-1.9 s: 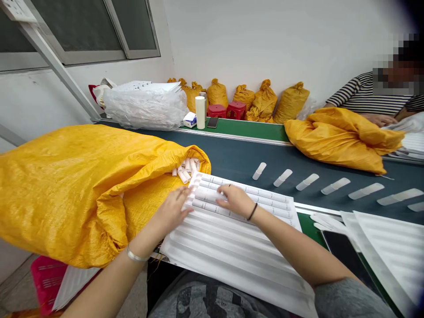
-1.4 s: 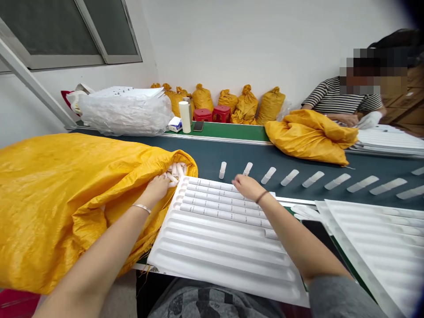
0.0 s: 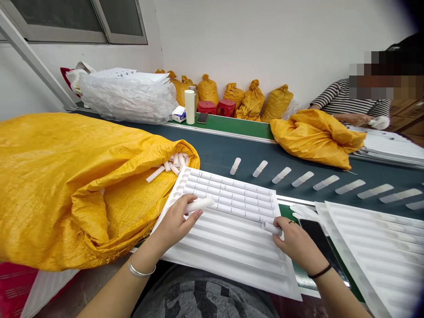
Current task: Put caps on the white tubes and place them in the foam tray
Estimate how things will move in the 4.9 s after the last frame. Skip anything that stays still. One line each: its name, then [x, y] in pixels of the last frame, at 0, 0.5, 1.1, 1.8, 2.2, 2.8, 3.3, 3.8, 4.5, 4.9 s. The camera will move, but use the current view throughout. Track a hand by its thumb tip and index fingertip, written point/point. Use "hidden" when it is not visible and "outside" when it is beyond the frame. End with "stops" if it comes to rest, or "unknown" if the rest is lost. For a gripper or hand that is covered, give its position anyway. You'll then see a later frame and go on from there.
white tube: [272, 229] [231, 210] [221, 207] [211, 212] [231, 164] [258, 170] stops
white tube: hidden hidden hidden hidden hidden [273, 217] [232, 208] [223, 204] [212, 207] [226, 166]
white cap: [199, 205] [206, 213] [204, 209] [199, 212] hidden hidden hidden hidden hidden hidden
white cap: [155, 174] [155, 174] [155, 174] [155, 174] [159, 171] [197, 199] [199, 207] [203, 206] [199, 206] hidden
left hand: [199, 211]/[198, 200] [205, 221]/[211, 206] [199, 217]/[208, 201] [201, 220]/[206, 202] [164, 172]/[161, 169] [199, 205]/[199, 196] [205, 212]/[197, 204] [199, 215]/[206, 199] [195, 216]/[205, 201] [173, 179]/[174, 174]
right hand: [278, 232]/[275, 229] [244, 214]/[232, 205] [228, 205]/[221, 200] [209, 218]/[204, 208] [226, 167]/[230, 166] [276, 222]/[274, 217] [240, 214]/[233, 205] [228, 207]/[223, 197] [217, 212]/[209, 203] [223, 170]/[223, 168]

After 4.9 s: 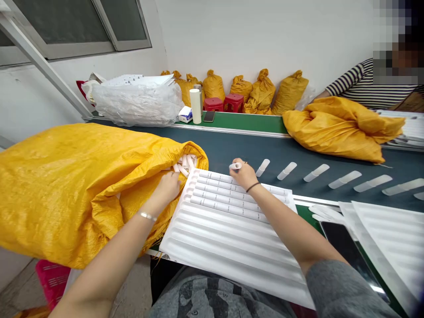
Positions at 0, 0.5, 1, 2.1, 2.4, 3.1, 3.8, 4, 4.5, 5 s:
white tube: [235, 166] [302, 190] stops
white tube: [268, 219] [268, 219] [260, 214] [260, 274] [246, 169] [262, 178] stops
white tube: [250, 214] [250, 214] [250, 214] [250, 214] [250, 214] [250, 214] [262, 221] [249, 235] [260, 235] [249, 265]
white cap: hidden [186, 169] [230, 207] hidden hidden hidden hidden hidden hidden hidden
white cap: hidden hidden hidden hidden hidden hidden [200, 190] [213, 218] [218, 226] [220, 239]
left hand: [182, 181]/[183, 176] [185, 171]/[187, 168] [227, 211]/[235, 199] [205, 276]/[200, 240] [179, 238]/[180, 223] [181, 176]/[183, 172] [198, 191]/[201, 182] [208, 223]/[200, 200] [210, 235]/[215, 219] [220, 247]/[225, 228]
right hand: [232, 171]/[232, 168] [263, 204]/[264, 207] [262, 217]/[255, 204] [238, 230]/[236, 220] [236, 167]/[238, 164] [257, 212]/[254, 212] [264, 226]/[264, 219] [255, 236]/[247, 224] [267, 227]/[259, 214] [251, 244]/[242, 232]

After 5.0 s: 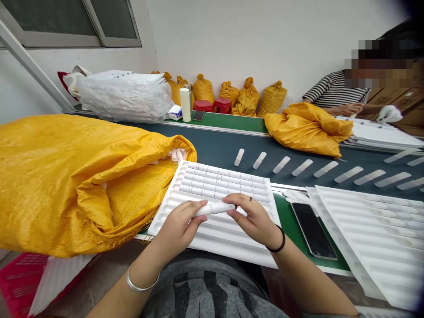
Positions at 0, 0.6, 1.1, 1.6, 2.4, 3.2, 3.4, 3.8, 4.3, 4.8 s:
white tube: [222, 207] [220, 166] [239, 152] stops
white tube: [221, 196] [221, 196] [221, 196] [221, 196] [222, 198] [211, 195] [211, 198] [206, 204] [194, 202] [232, 151]
white cap: hidden hidden hidden [178, 169] [195, 201] [189, 201] [190, 205] [198, 206] [194, 209] hidden
left hand: [204, 217]/[209, 202] [182, 206]/[177, 190] [163, 164]/[162, 158] [176, 171]/[178, 166] [197, 209]/[201, 192] [190, 207]/[194, 197] [192, 210]/[195, 200] [192, 214]/[201, 200] [196, 214]/[201, 204] [163, 163]/[164, 161]
right hand: [230, 211]/[223, 201] [218, 171]/[219, 169] [227, 165]/[230, 163] [232, 198]/[229, 194] [232, 203]/[224, 193] [221, 202]/[216, 188] [222, 203]/[216, 193] [220, 201]/[218, 203] [216, 215]/[208, 202] [231, 157]/[233, 157]

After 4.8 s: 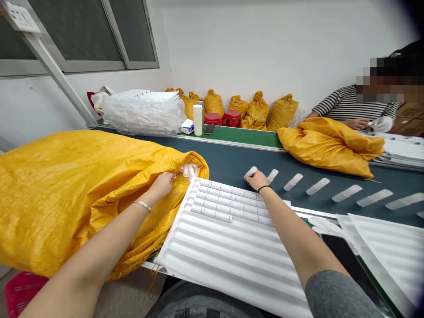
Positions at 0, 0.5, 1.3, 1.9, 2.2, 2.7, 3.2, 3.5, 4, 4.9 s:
white tube: [251, 172] [285, 194] stops
white tube: [223, 217] [223, 217] [242, 253] [246, 282] [235, 213] [252, 176] [269, 188] stops
white tube: [209, 212] [209, 212] [209, 212] [209, 212] [209, 212] [209, 212] [209, 212] [209, 212] [221, 233] [234, 261]
white cap: hidden [193, 180] [211, 234] [217, 240] hidden hidden hidden hidden hidden hidden
white cap: hidden hidden hidden hidden hidden hidden hidden [168, 209] [197, 229] [214, 242]
left hand: [176, 179]/[177, 177] [190, 183]/[193, 177] [215, 243]/[217, 215] [213, 247]/[223, 233] [205, 241]/[205, 216] [157, 199]/[153, 193] [151, 189]/[150, 184] [163, 213]/[163, 211] [191, 236]/[192, 224] [209, 251]/[223, 234]
right hand: [246, 175]/[248, 175] [231, 220]/[230, 216] [247, 242]/[237, 230] [245, 246]/[237, 232] [231, 214]/[231, 208] [247, 181]/[252, 181] [245, 202]/[245, 197] [215, 215]/[214, 216] [224, 234]/[218, 225] [238, 251]/[229, 235]

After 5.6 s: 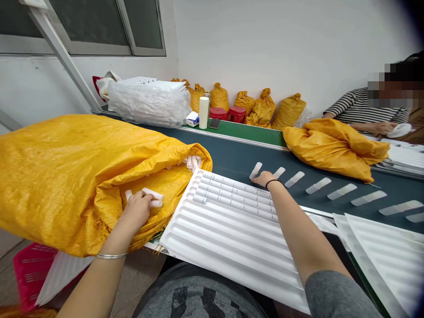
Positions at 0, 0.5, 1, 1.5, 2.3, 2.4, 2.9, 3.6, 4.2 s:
white tube: [256, 170] [286, 178] stops
white tube: [199, 200] [199, 199] [208, 212] [204, 232] [255, 167] [261, 172] stops
white tube: hidden hidden hidden hidden hidden [280, 219] [278, 212] [237, 217] [229, 216]
white cap: [154, 203] [166, 198] [183, 213] [189, 230] hidden hidden hidden hidden hidden
white cap: [152, 193] [152, 193] [152, 193] [152, 193] [155, 198] [157, 196] [194, 206] [198, 223] [204, 221]
left hand: [150, 205]/[155, 201] [174, 202]/[169, 191] [189, 214]/[189, 208] [197, 229]/[202, 222] [148, 197]/[154, 195] [152, 195]/[155, 193] [198, 209]/[195, 199] [202, 224]/[193, 216] [203, 229]/[208, 213]
right hand: [252, 174]/[256, 172] [202, 203]/[201, 198] [217, 210]/[209, 201] [218, 230]/[208, 217] [253, 174]/[256, 174] [265, 186]/[266, 187] [275, 217]/[273, 210] [242, 222]/[234, 209] [235, 218]/[229, 207]

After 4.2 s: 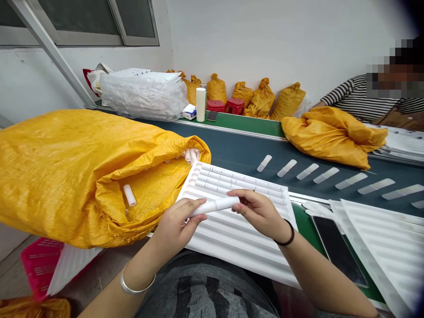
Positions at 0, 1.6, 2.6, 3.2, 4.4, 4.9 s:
white tube: [227, 203] [282, 164] stops
white tube: hidden [277, 206] [222, 198] [218, 206] [263, 164] [263, 164]
white cap: [130, 195] hidden [199, 200] [202, 207] hidden hidden
right hand: [234, 205]/[227, 195] [267, 186]/[265, 188] [228, 202]/[221, 191] [221, 213]/[214, 201] unknown

